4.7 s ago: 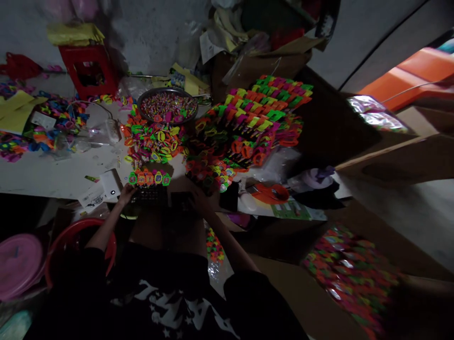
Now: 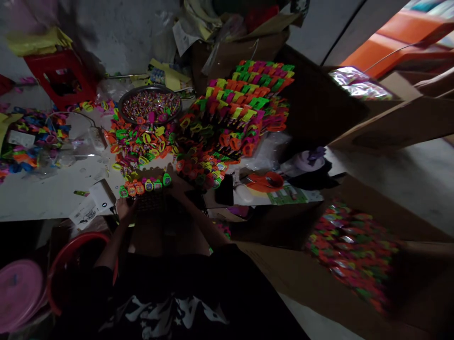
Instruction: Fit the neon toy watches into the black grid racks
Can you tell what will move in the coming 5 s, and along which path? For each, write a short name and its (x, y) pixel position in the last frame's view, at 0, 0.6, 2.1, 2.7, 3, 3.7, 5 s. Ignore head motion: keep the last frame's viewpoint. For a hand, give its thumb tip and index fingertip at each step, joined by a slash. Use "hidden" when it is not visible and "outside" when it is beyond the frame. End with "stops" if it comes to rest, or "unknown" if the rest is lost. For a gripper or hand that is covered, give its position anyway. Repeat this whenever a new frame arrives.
green toy watch: (167, 178) (165, 180) (160, 186) (160, 188) (160, 188) (158, 188) hidden
right hand: (164, 188)/(162, 183) (164, 189)/(161, 186) (158, 189)/(158, 188) (158, 194)/(162, 194) (159, 195)/(163, 194) (157, 191)/(155, 184) (150, 190)/(151, 185)

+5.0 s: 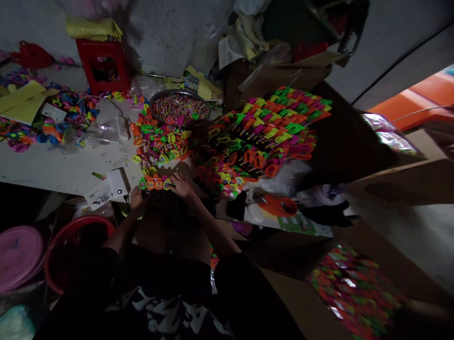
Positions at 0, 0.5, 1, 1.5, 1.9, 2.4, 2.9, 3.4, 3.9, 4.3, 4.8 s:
black grid rack with neon watches: (160, 196) (159, 196) (161, 196) (161, 196) (160, 196) (160, 197) (160, 196) (166, 188) (168, 186) stops
yellow toy watch: hidden hidden hidden hidden hidden hidden hidden (182, 173) (169, 195) (164, 192) (162, 188)
left hand: (150, 192)/(144, 188) (150, 192)/(144, 188) (150, 192)/(144, 189) (150, 193)/(143, 188) (149, 192)/(144, 190) (150, 193)/(144, 190) (148, 194)/(141, 188) (151, 196)/(149, 190) (154, 203)/(155, 197) stops
right hand: (166, 185)/(168, 180) (166, 186)/(167, 179) (170, 185)/(170, 181) (166, 185)/(166, 176) (165, 186)/(167, 181) (169, 177)/(168, 172) (179, 174)/(177, 174) (171, 176)/(172, 181) (162, 195)/(161, 194) (160, 194)/(160, 192) (158, 192)/(160, 191)

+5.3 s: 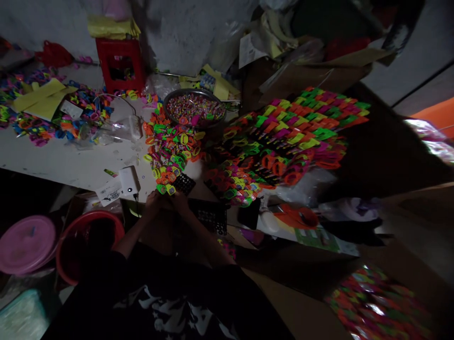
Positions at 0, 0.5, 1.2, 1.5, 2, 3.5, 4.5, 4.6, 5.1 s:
black grid rack with neon watches: (179, 185) (179, 184) (180, 184) (180, 186) (180, 186) (178, 184) (174, 187) (174, 185) (169, 185)
yellow toy watch: (170, 189) (169, 190) (169, 189) (171, 188) (171, 188) (158, 188) (153, 182) (152, 182) (147, 177)
yellow toy watch: hidden hidden (142, 160) (167, 211) (178, 199) (167, 193) (159, 189) (158, 189) (151, 184)
left hand: (163, 198)/(163, 196) (158, 194)/(157, 194) (150, 170)/(148, 171) (167, 213)/(166, 210) (166, 211)/(169, 202) (162, 208)/(164, 196) (147, 185)/(152, 184) (147, 184)/(151, 184) unknown
right hand: (168, 194)/(168, 192) (167, 197)/(164, 192) (182, 198)/(179, 193) (168, 212)/(161, 207) (174, 202)/(171, 199) (174, 200)/(171, 192) (162, 194)/(158, 191) (162, 194)/(157, 190) (206, 207)/(205, 200)

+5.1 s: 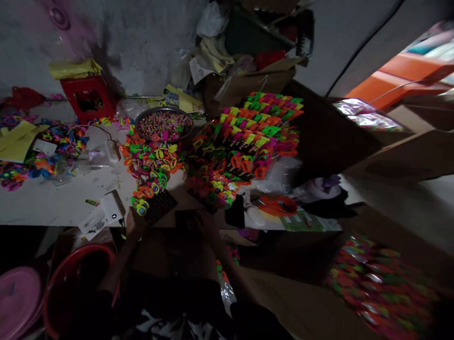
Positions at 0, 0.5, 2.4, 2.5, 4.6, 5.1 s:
black grid rack with neon watches: (154, 205) (149, 206) hidden hidden hidden (162, 215)
yellow toy watch: (130, 202) (123, 198) hidden hidden hidden (147, 220)
yellow toy watch: (137, 207) (129, 203) hidden hidden hidden (158, 218)
yellow toy watch: hidden hidden (180, 185) (176, 199) hidden hidden
right hand: (195, 219)/(193, 212) (203, 225)/(202, 215) (167, 192)/(168, 194) (163, 204)/(165, 206) (147, 191)/(139, 185) unknown

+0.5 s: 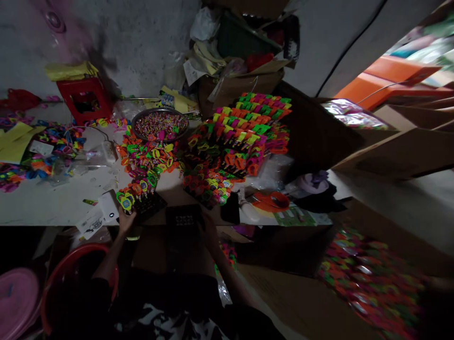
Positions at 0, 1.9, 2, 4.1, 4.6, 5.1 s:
black grid rack with neon watches: (146, 205) hidden hidden hidden (160, 214) (158, 212)
yellow toy watch: (121, 197) hidden hidden hidden (146, 219) (143, 218)
yellow toy watch: (127, 202) hidden hidden hidden (155, 217) (152, 215)
yellow toy watch: hidden (176, 183) (172, 197) hidden hidden hidden
right hand: (199, 222)/(199, 213) (163, 190)/(164, 192) (160, 202)/(162, 204) (144, 190)/(137, 185) unknown

